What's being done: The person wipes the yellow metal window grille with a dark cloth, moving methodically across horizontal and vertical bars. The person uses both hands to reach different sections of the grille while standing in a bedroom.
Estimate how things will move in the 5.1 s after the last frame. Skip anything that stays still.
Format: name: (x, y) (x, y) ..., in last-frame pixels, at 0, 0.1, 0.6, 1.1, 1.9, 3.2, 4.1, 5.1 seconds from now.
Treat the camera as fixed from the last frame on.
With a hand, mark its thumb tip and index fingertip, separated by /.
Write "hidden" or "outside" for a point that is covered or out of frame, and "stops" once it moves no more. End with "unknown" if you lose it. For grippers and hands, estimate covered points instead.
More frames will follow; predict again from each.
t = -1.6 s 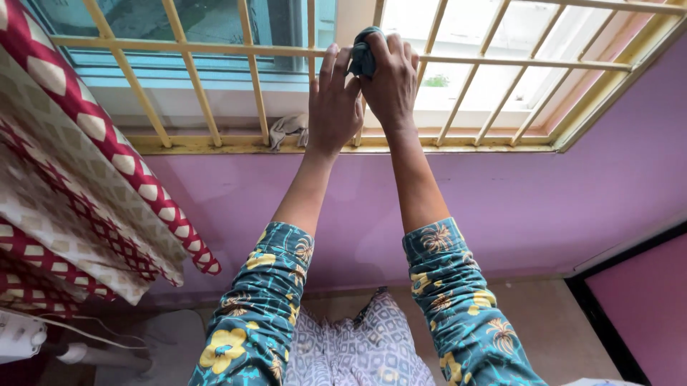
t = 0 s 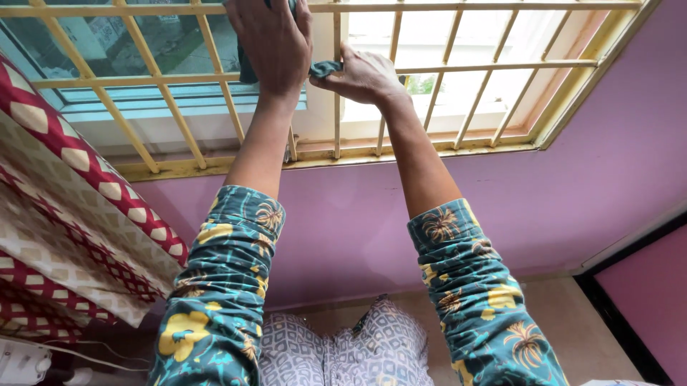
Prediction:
dark teal cloth: (281, 48) (280, 49) (266, 18) (298, 29) hidden (448, 61) (487, 98) (301, 141)
right hand: (312, 87)/(345, 61) (312, 88)/(344, 61) (329, 43)/(340, 43) (368, 27)/(351, 22) (428, 41)/(453, 22) (464, 29)/(483, 17) (469, 107)/(482, 96) (289, 159)/(298, 140)

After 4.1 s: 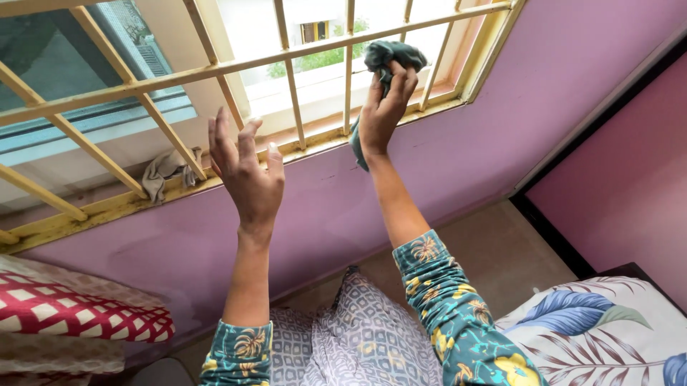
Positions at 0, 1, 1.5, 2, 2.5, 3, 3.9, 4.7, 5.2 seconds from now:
dark teal cloth: (392, 60) (199, 155) (138, 71) (189, 124) (50, 89) (88, 129) outside (16, 183) (236, 9)
left hand: (269, 147)/(258, 122) (178, 187)/(199, 167) (146, 76)/(94, 52) (203, 133)/(192, 117) (71, 95)/(5, 73) (118, 139)/(90, 135) outside (73, 185)/(40, 175) (220, 28)/outside
right hand: (377, 73)/(386, 58) (191, 180)/(195, 155) unknown

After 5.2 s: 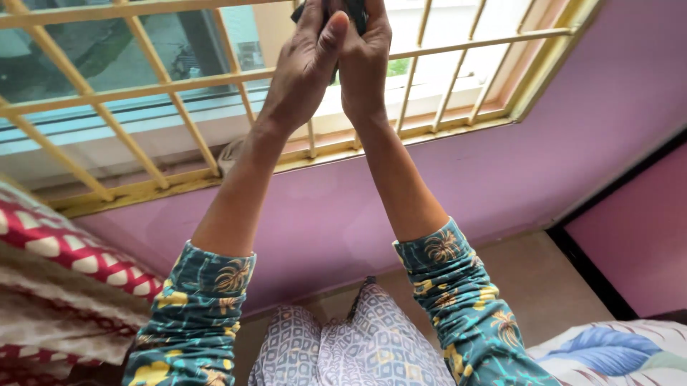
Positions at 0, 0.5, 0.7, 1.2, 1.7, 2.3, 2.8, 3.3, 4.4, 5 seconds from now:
dark teal cloth: (343, 15) (401, 19) (419, 21) outside outside (530, 15) (467, 95) outside hidden (391, 49)
left hand: (338, 28)/outside (340, 27)/outside (322, 22)/outside (323, 20)/outside (319, 22)/outside (320, 23)/outside (321, 23)/outside (328, 20)/outside (335, 24)/outside (328, 25)/outside
right hand: (341, 9)/outside outside (391, 45)/(388, 31) outside outside (521, 11)/outside (466, 95)/(479, 75) outside unknown

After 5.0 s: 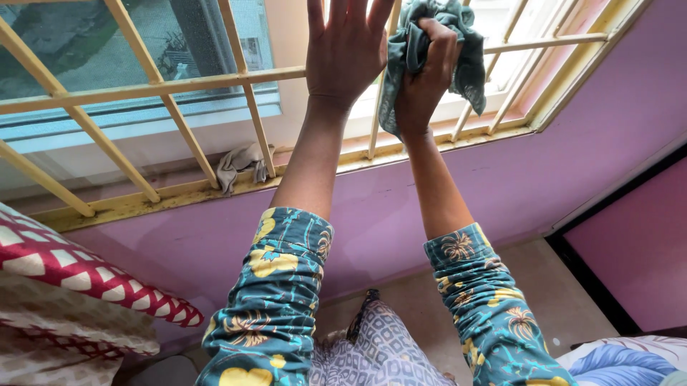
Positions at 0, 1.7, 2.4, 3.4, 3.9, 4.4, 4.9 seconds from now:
dark teal cloth: (435, 54) outside outside outside (34, 41) outside (290, 49)
left hand: (365, 26)/outside outside (76, 24)/outside outside (47, 51)/(33, 21) outside (304, 54)/(302, 31)

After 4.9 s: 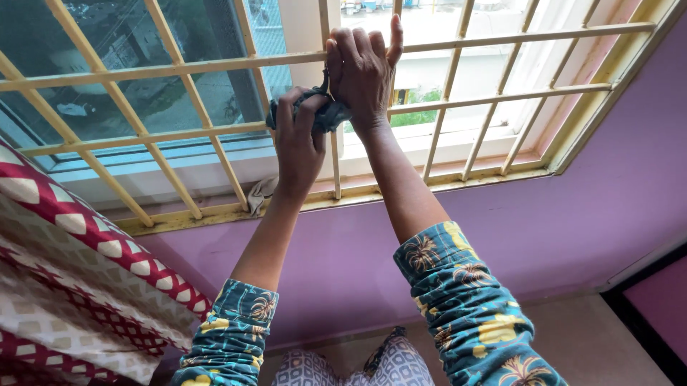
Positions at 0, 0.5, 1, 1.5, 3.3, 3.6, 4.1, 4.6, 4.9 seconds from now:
dark teal cloth: (311, 113) (310, 187) (359, 153) (343, 99) (347, 39) (344, 36) (338, 30) (331, 24) (327, 36)
left hand: (324, 116)/(321, 99) (312, 187)/(307, 172) (327, 183)/(316, 154) (319, 188)/(328, 155) (282, 66)/(244, 16) (279, 72)/(240, 13) (283, 74)/(245, 20) (278, 71)/(243, 17) (279, 69)/(246, 23)
right hand: (331, 39)/(336, 40) (339, 149)/(349, 123) (358, 157)/(363, 142) (337, 102)/(341, 88) (353, 21)/(350, 20) unknown

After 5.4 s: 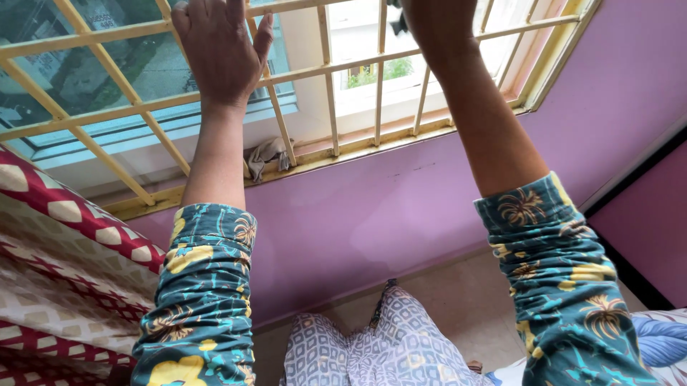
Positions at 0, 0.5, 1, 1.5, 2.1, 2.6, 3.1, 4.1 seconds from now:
dark teal cloth: (340, 10) (370, 35) (451, 21) (387, 61) (540, 41) (501, 105) (457, 102) (373, 156)
left hand: (265, 22)/outside (260, 21)/outside (254, 28)/outside (273, 44)/outside (412, 75)/(439, 34) (410, 79)/(428, 41) (406, 84)/(428, 37) unknown

